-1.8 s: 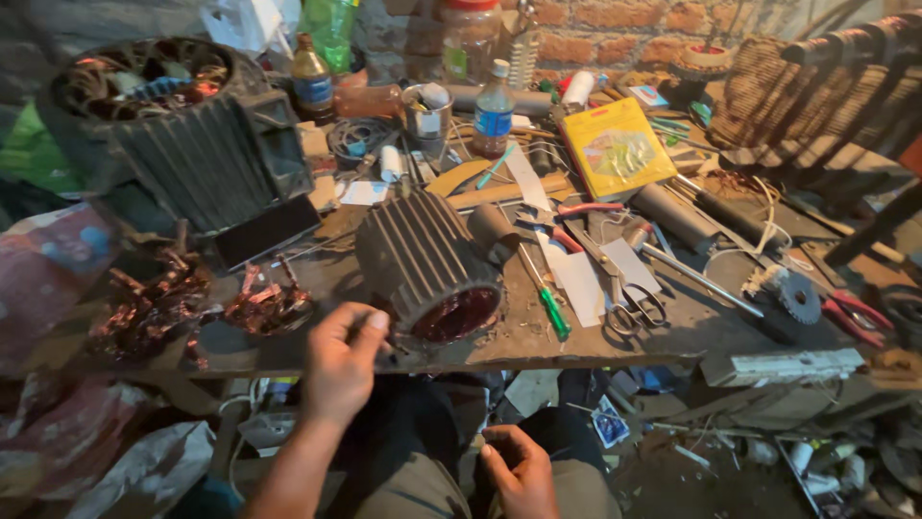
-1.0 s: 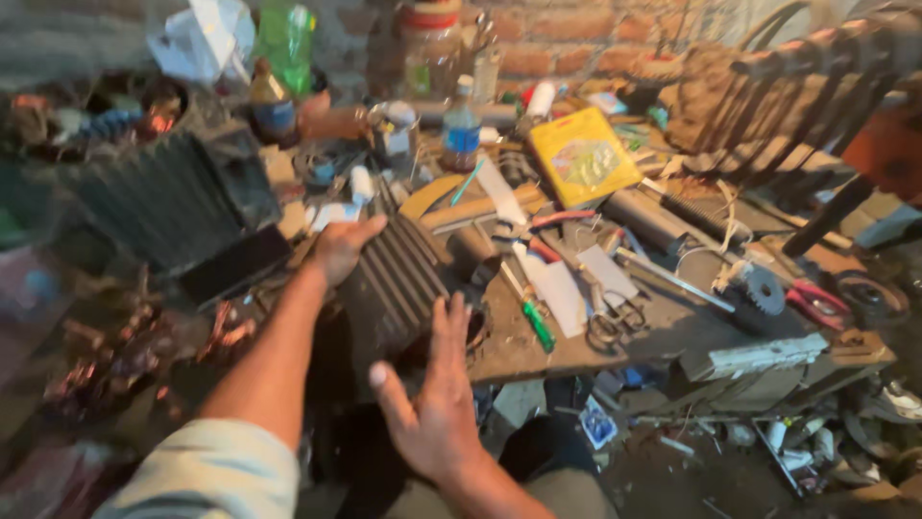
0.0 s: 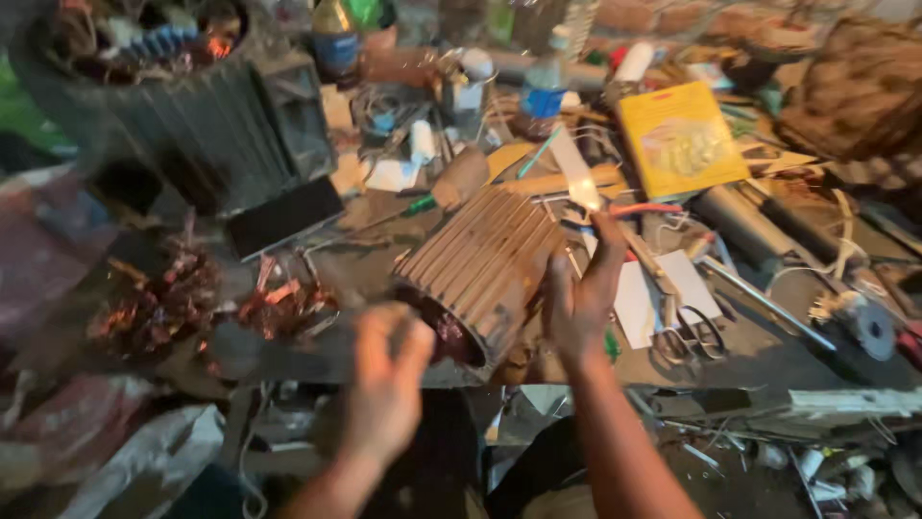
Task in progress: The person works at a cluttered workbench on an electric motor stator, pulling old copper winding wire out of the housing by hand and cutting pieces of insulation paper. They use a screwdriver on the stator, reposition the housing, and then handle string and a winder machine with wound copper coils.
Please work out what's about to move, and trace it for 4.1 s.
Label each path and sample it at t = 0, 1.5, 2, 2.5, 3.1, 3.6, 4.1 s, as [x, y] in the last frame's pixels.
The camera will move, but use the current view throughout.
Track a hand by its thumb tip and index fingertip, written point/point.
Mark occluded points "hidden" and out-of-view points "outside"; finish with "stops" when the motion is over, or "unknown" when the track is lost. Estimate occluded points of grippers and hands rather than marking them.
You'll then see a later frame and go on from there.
small ribbed motor stator housing: [475, 274] [483, 295] stops
left hand: [426, 309]/[423, 301] [478, 377]/[448, 337] [486, 390]/[489, 374] [489, 399]/[495, 378] [487, 400]/[486, 402] [488, 421]/[490, 381] [498, 433]/[494, 409]
right hand: [557, 252]/[595, 215] [577, 343]/[576, 320] [525, 396]/[505, 382] [532, 405]/[509, 387] [528, 405]/[528, 403] [545, 427]/[536, 392] [518, 380]/[544, 339]

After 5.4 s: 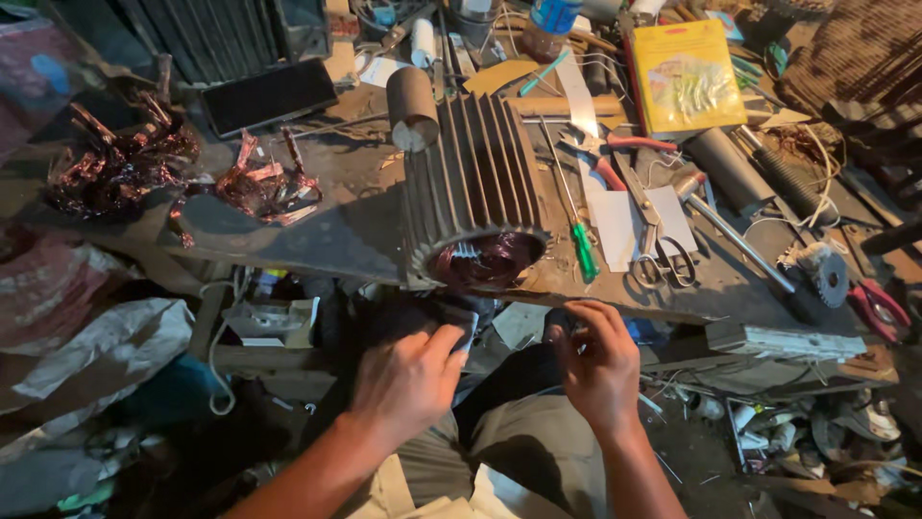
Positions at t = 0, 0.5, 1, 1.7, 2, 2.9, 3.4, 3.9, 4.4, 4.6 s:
red-headed mallet with steel handle: [742, 245] [742, 245] [742, 245] [742, 245] [742, 245] [742, 245] [716, 217] [731, 240] [524, 316] [517, 315]
left hand: [463, 359]/[458, 336] [498, 315]/[488, 298] [478, 306]/[473, 290] [471, 300]/[477, 282] [472, 306]/[474, 286] [468, 340]/[461, 304] [452, 358]/[443, 333] [467, 358]/[466, 310] [457, 372]/[452, 329] [454, 372]/[445, 337]
right hand: [553, 329]/[567, 303] [502, 286]/[513, 279] [544, 293]/[548, 289] [508, 301]/[502, 285] [505, 310]/[500, 296] [669, 262]/[676, 235] [728, 224]/[734, 227] [734, 283]/[734, 270] [540, 342]/[538, 311] [525, 351]/[527, 310]

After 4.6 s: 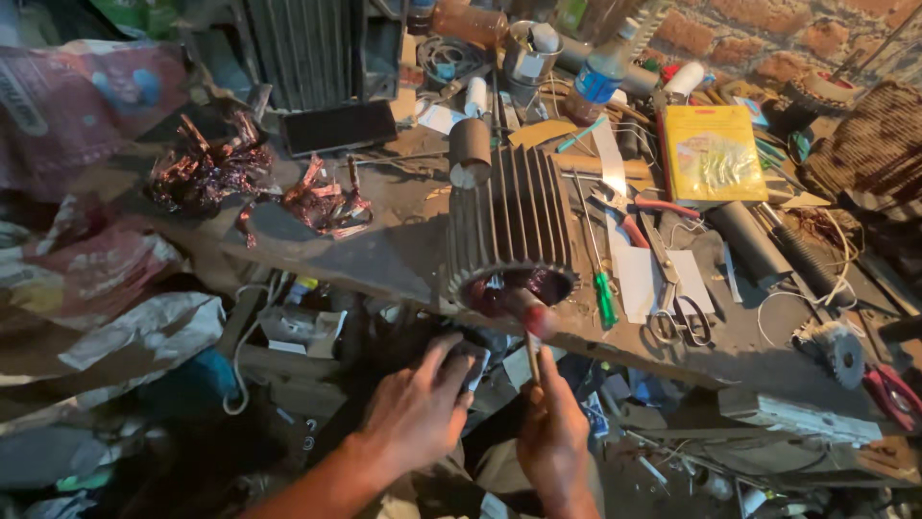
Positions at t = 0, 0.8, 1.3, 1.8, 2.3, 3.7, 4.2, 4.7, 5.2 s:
red-headed mallet with steel handle: [534, 353] [523, 395] [557, 355] [619, 351] [686, 280] [715, 293] [724, 298] stops
left hand: [468, 400]/[464, 365] [494, 374]/[494, 359] [485, 373]/[486, 345] [474, 373]/[475, 350] [563, 192]/[564, 157] [563, 207]/[556, 193] [564, 204]/[557, 193] [565, 202]/[557, 196] [566, 204]/[557, 201]
right hand: [538, 390]/[544, 350] [581, 430]/[547, 392] [599, 422]/[569, 373] [652, 398]/[648, 357] [688, 299]/[702, 280] [730, 341]/[747, 341] [548, 361]/[547, 346] [493, 352]/[506, 303] [478, 353]/[490, 306]

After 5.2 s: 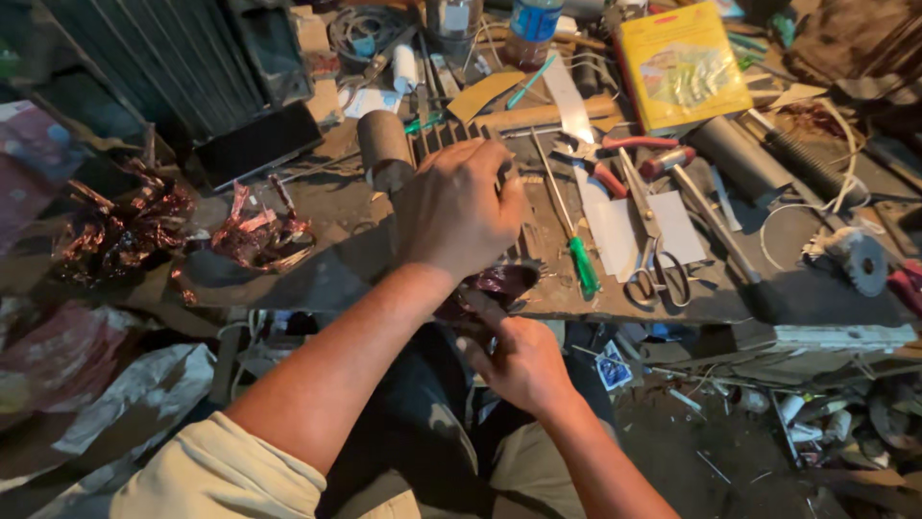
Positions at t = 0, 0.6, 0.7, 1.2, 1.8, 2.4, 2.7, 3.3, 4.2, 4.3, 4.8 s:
bundle of white string: [828, 245] [828, 245] [828, 245] [828, 245] [828, 245] [828, 245] [828, 245] [828, 245] [828, 245] [828, 245] [852, 248]
left hand: [512, 172]/[502, 170] [509, 178]/[499, 164] [506, 179]/[496, 168] [504, 178]/[496, 168] [507, 178]/[495, 166] [501, 180]/[493, 170] [505, 184]/[495, 172] [537, 194]/[525, 195] [534, 210]/[533, 181] [526, 214]/[524, 184] [462, 238]/[466, 200]
right hand: [465, 347]/[465, 295] [464, 395]/[479, 352] [455, 402]/[468, 357] [456, 360]/[472, 294] [438, 366]/[456, 289] [514, 384]/[527, 342] [585, 408]/[593, 388] outside/[869, 473] [665, 488]/[690, 400] [679, 476]/[708, 398] [833, 281]/[854, 267]

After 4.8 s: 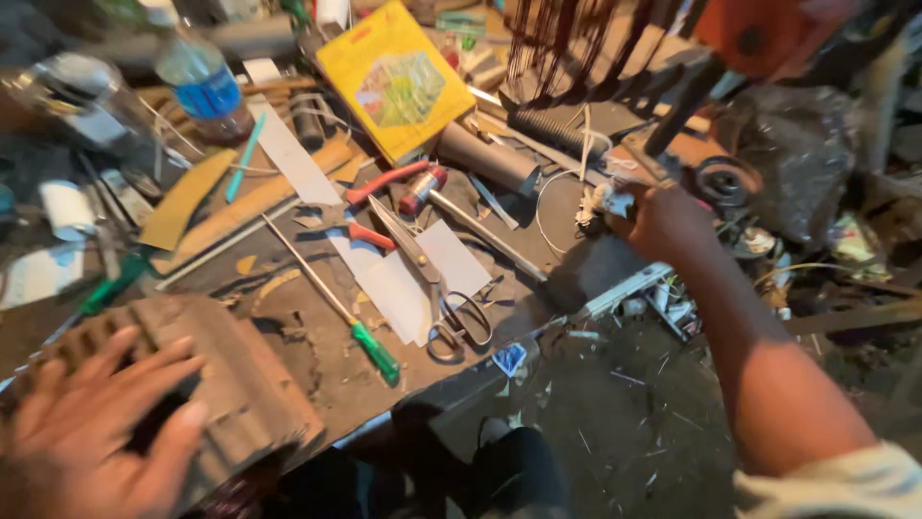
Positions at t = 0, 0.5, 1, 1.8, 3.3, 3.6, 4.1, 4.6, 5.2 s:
bundle of white string: [602, 203] [585, 184] [556, 181] outside [878, 102] [826, 129] [796, 139] hidden hidden
left hand: [197, 413]/[187, 361] [160, 440]/[152, 398] [541, 300]/[505, 234] [562, 247]/[560, 267] [438, 239]/[425, 248] [355, 304]/[349, 302] [290, 320]/[272, 314] [238, 331]/[220, 332] [512, 282]/[495, 279]
right hand: [610, 226]/[622, 203] [565, 203]/[573, 198] [571, 194]/[550, 170] outside/[845, 35] [840, 137]/[801, 126] [805, 159]/[782, 147] [778, 147]/[776, 143] [690, 184]/[690, 164] [638, 184]/[622, 157]

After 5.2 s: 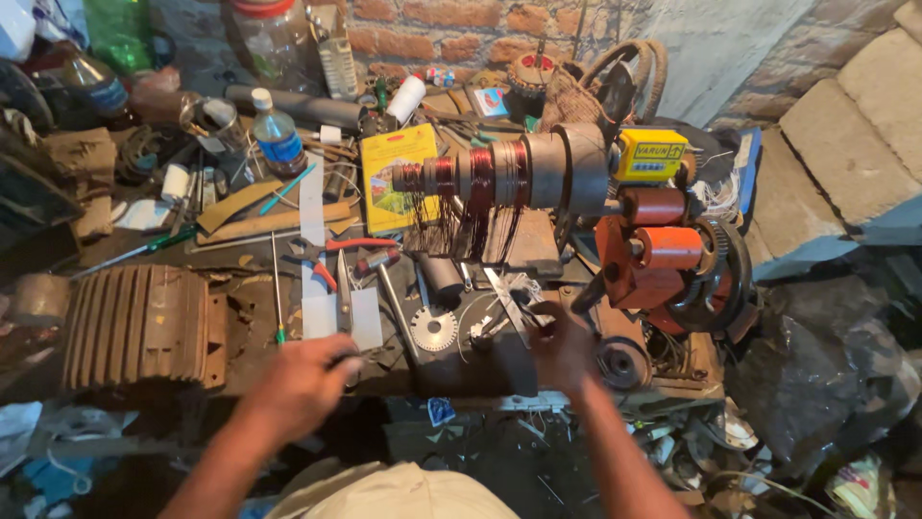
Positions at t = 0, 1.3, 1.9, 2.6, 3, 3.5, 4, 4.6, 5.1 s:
short length of white string: hidden [403, 335] [422, 336] [424, 308] [448, 297] [448, 294] [443, 270] [439, 283] [434, 267]
left hand: [354, 365]/[354, 356] [403, 345]/[398, 359] [406, 335]/[418, 338] [409, 297]/[417, 303] [434, 257]/[456, 261] [454, 263]/[461, 268] [435, 250]/[436, 227] [443, 272]/[446, 273] [427, 270]/[422, 275]
right hand: [518, 338]/[518, 312] [395, 364]/[391, 326] [423, 346]/[422, 330] [433, 321]/[431, 310] [457, 296]/[459, 301] [454, 275]/[459, 267] [448, 263]/[450, 260] [435, 314]/[443, 307] [437, 286]/[430, 260]

